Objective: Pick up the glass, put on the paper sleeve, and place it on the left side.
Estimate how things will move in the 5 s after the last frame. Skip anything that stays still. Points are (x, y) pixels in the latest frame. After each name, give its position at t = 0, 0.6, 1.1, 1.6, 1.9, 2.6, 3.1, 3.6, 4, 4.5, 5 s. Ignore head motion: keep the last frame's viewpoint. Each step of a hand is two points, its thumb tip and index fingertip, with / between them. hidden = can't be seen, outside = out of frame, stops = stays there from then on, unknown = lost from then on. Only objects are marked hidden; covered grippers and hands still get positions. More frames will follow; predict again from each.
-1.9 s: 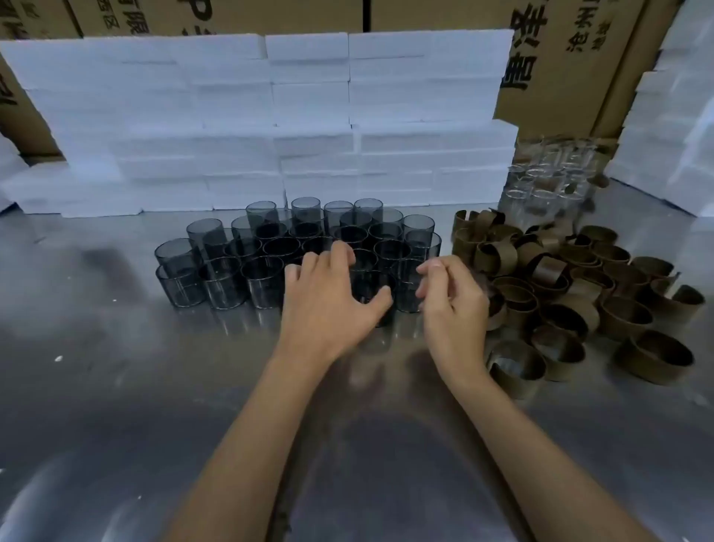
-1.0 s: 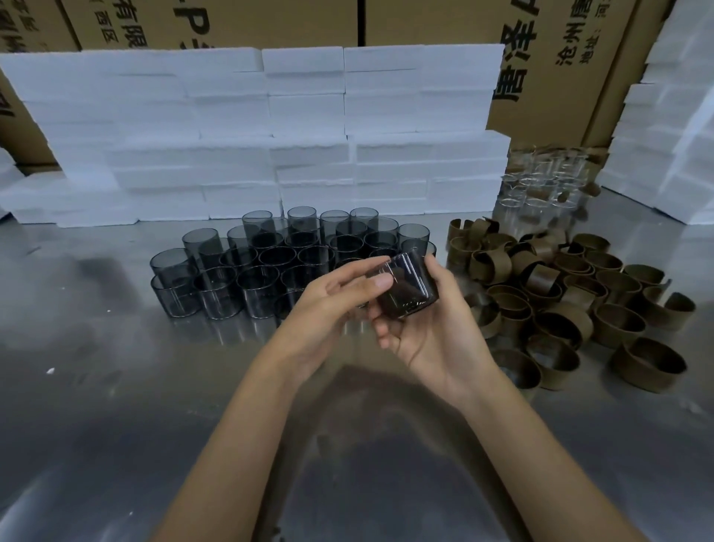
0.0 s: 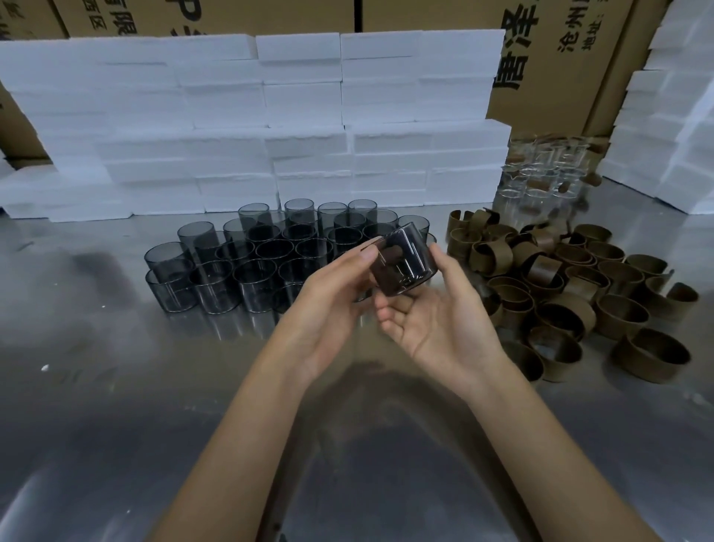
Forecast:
smoky gray glass: (402, 259) (405, 250) (384, 281) (407, 259) (389, 257) (392, 278) (375, 276) (384, 280) (386, 281) (380, 269) (390, 275)
brown paper sleeve: (491, 310) (491, 310) (491, 310) (491, 310) (491, 310) (491, 310) (474, 310) (380, 291) (389, 292) (378, 287) (389, 295)
left hand: (374, 252)/(398, 249) (393, 275)/(386, 228) (427, 283)/(374, 251) (406, 272)/(396, 232) (360, 244)/(373, 228) (400, 266)/(385, 243) (373, 263)/(370, 255) (383, 256)/(388, 267) (396, 281)/(381, 254) (383, 274)/(380, 252) (392, 284)/(389, 246)
right hand: (425, 246)/(369, 280) (418, 262)/(388, 243) (408, 282)/(371, 270) (431, 262)/(391, 252) (398, 255)/(411, 251) (422, 262)/(401, 276) (468, 316)/(473, 308) (417, 301)/(404, 289) (430, 305)/(411, 278) (397, 241)/(371, 256) (422, 251)/(385, 261)

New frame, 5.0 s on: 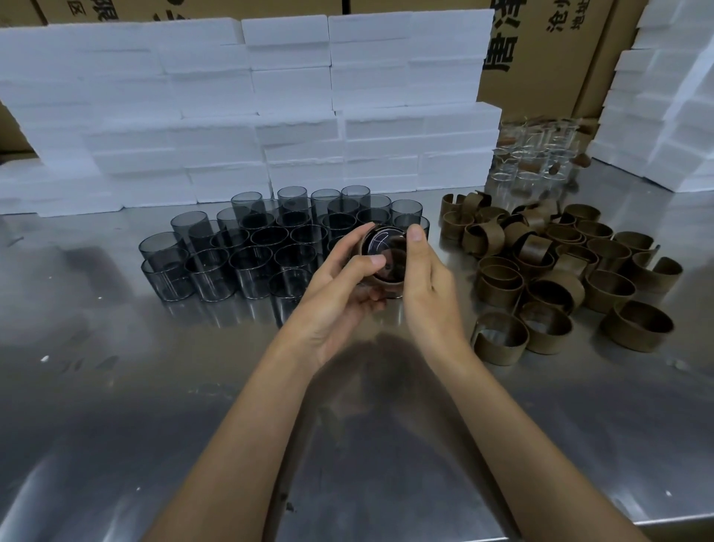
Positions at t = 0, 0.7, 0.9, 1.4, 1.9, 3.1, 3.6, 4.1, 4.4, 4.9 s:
smoky gray glass: (385, 256) (389, 257) (385, 256) (387, 259) (378, 274) (413, 298) (412, 261) (373, 254) (380, 261) (381, 263)
brown paper sleeve: (385, 274) (389, 277) (384, 275) (386, 268) (377, 265) (412, 290) (423, 261) (372, 256) (379, 261) (381, 263)
left hand: (387, 264)/(383, 229) (382, 255)/(387, 230) (357, 230)/(394, 246) (351, 229)/(398, 250) (355, 238)/(386, 243) (384, 242)/(397, 282) (416, 273)/(393, 246) (343, 232)/(377, 235) (355, 240)/(393, 245) (353, 243)/(398, 250)
right hand: (416, 230)/(379, 243) (415, 227)/(388, 248) (412, 231)/(369, 250) (416, 239)/(376, 247) (404, 261)/(383, 247) (406, 241)/(411, 271) (441, 236)/(401, 239) (387, 258)/(394, 231) (407, 240)/(379, 240) (408, 245)/(379, 247)

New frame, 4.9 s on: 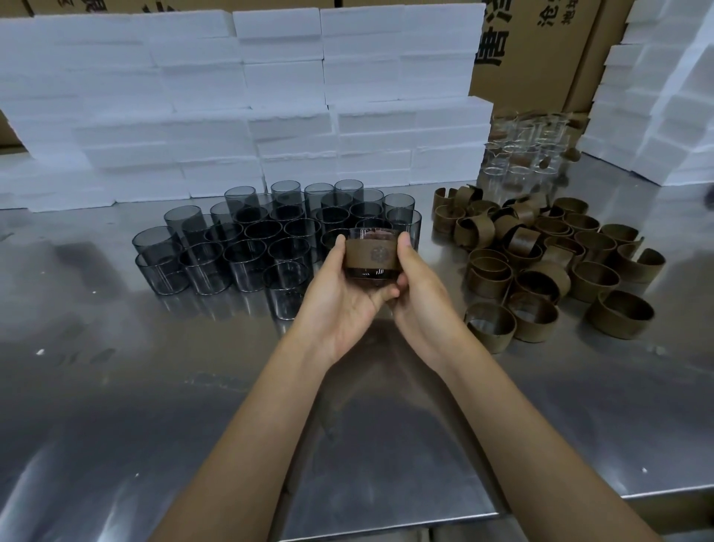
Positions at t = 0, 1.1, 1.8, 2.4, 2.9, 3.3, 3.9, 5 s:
smoky gray glass: (371, 254) (74, 298) (81, 284) stops
brown paper sleeve: (371, 254) (90, 298) (88, 295) stops
smoky gray glass: (287, 291) (287, 291) (287, 291) (302, 290) (387, 251) (383, 251) (382, 241) (373, 245)
left hand: (346, 236)/(390, 242) (120, 275)/(74, 286) (133, 268)/(57, 248) (326, 295)/(290, 283) (385, 254)/(365, 227) (399, 253)/(384, 245) (359, 238)/(360, 233) (374, 237)/(377, 238)
right hand: (399, 237)/(371, 240) (391, 245)/(374, 257) (388, 246)/(373, 261) (390, 253)/(375, 265) (410, 237)/(370, 246) (393, 244)/(392, 238) (407, 235)/(371, 249) (370, 265)/(386, 240)

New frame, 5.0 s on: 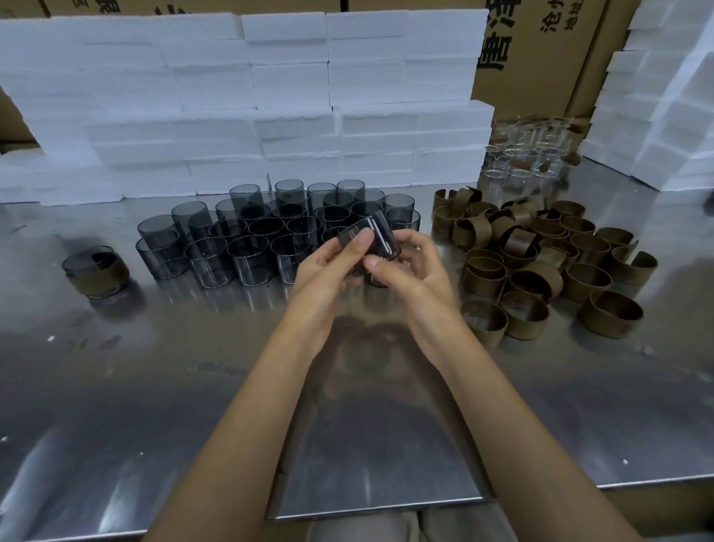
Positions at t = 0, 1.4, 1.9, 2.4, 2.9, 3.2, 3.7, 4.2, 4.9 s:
smoky gray glass: (369, 241) (379, 254) (383, 245) (379, 246) (379, 257) (370, 251) (372, 250) (354, 236) (388, 255)
brown paper sleeve: (484, 322) (484, 322) (484, 322) (484, 322) (484, 322) (478, 309) (411, 257) (372, 240) (399, 260)
left hand: (371, 234)/(375, 236) (362, 235)/(374, 220) (398, 280)/(378, 217) (351, 228)/(381, 236) (383, 245)/(374, 222) (363, 238)/(362, 220) (362, 230)/(372, 226) (371, 248)/(352, 212) (395, 274)/(393, 225)
right hand: (367, 261)/(384, 238) (402, 250)/(373, 253) (407, 244)/(378, 246) (362, 255)/(381, 221) (404, 236)/(387, 227) (457, 294)/(456, 285) (393, 279)/(414, 253) (378, 235)/(388, 215) (422, 208)/(389, 233)

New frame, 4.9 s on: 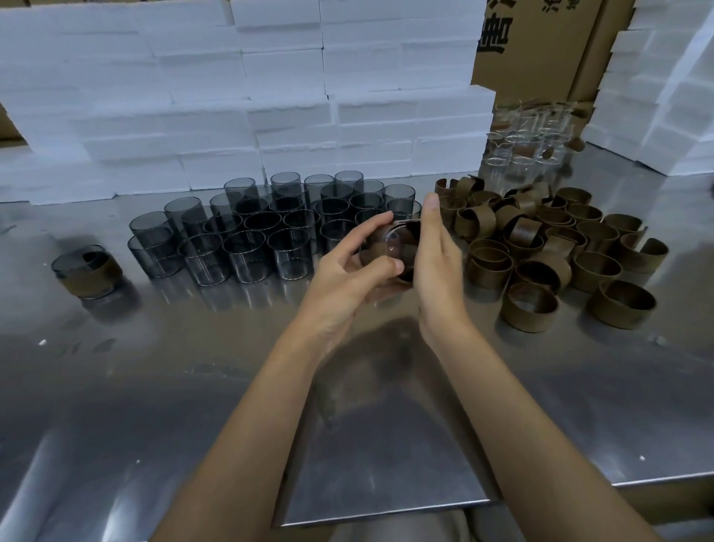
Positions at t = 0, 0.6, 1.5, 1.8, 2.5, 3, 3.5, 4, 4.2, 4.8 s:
smoky gray glass: (390, 248) (377, 239) (390, 289) (393, 300) (394, 305) (393, 294) (401, 258) (404, 248) (399, 234) (384, 229)
brown paper sleeve: (402, 253) (377, 248) (389, 282) (392, 291) (393, 294) (392, 284) (400, 262) (408, 252) (404, 233) (383, 230)
left hand: (398, 268)/(395, 216) (355, 229)/(373, 231) (363, 239)/(367, 268) (379, 244)/(386, 261) (376, 246)/(375, 273) (371, 225)/(374, 269) (341, 230)/(358, 222) (408, 279)/(392, 223) (406, 269)/(372, 207) (391, 261)/(363, 218)
right hand: (425, 198)/(391, 225) (407, 214)/(368, 231) (395, 226)/(396, 265) (382, 239)/(389, 270) (377, 244)/(386, 269) (387, 236)/(395, 259) (408, 228)/(375, 243) (438, 221)/(377, 236) (422, 225)/(379, 234) (408, 235)/(388, 230)

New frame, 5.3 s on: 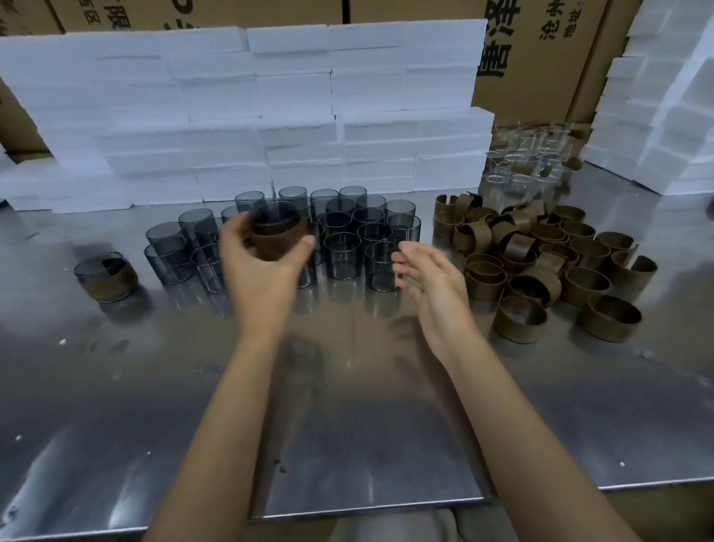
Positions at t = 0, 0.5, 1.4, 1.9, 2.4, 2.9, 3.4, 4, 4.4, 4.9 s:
smoky gray glass: (276, 229) (139, 293) (129, 289) stops
brown paper sleeve: (277, 239) (144, 300) (132, 297) stops
smoky gray glass: (382, 267) (382, 267) (392, 262) (420, 254) (402, 249) (403, 241) (392, 238) (403, 237) (400, 239) (411, 233)
left hand: (313, 239)/(260, 214) (175, 293)/(120, 290) (406, 268)/(362, 244) (406, 257)/(403, 240) (405, 237)/(393, 237) (394, 227)/(403, 237) (396, 239)/(396, 242) (382, 233)/(387, 230) (391, 236)/(385, 229) (416, 263)/(393, 218)
right hand: (402, 252)/(399, 248) (413, 266)/(407, 268) (412, 278)/(404, 262) (435, 235)/(383, 257) (411, 238)/(397, 240) (422, 236)/(374, 262) (386, 258)/(406, 241) (422, 236)/(391, 246) (400, 254)/(408, 238) (431, 240)/(403, 240)

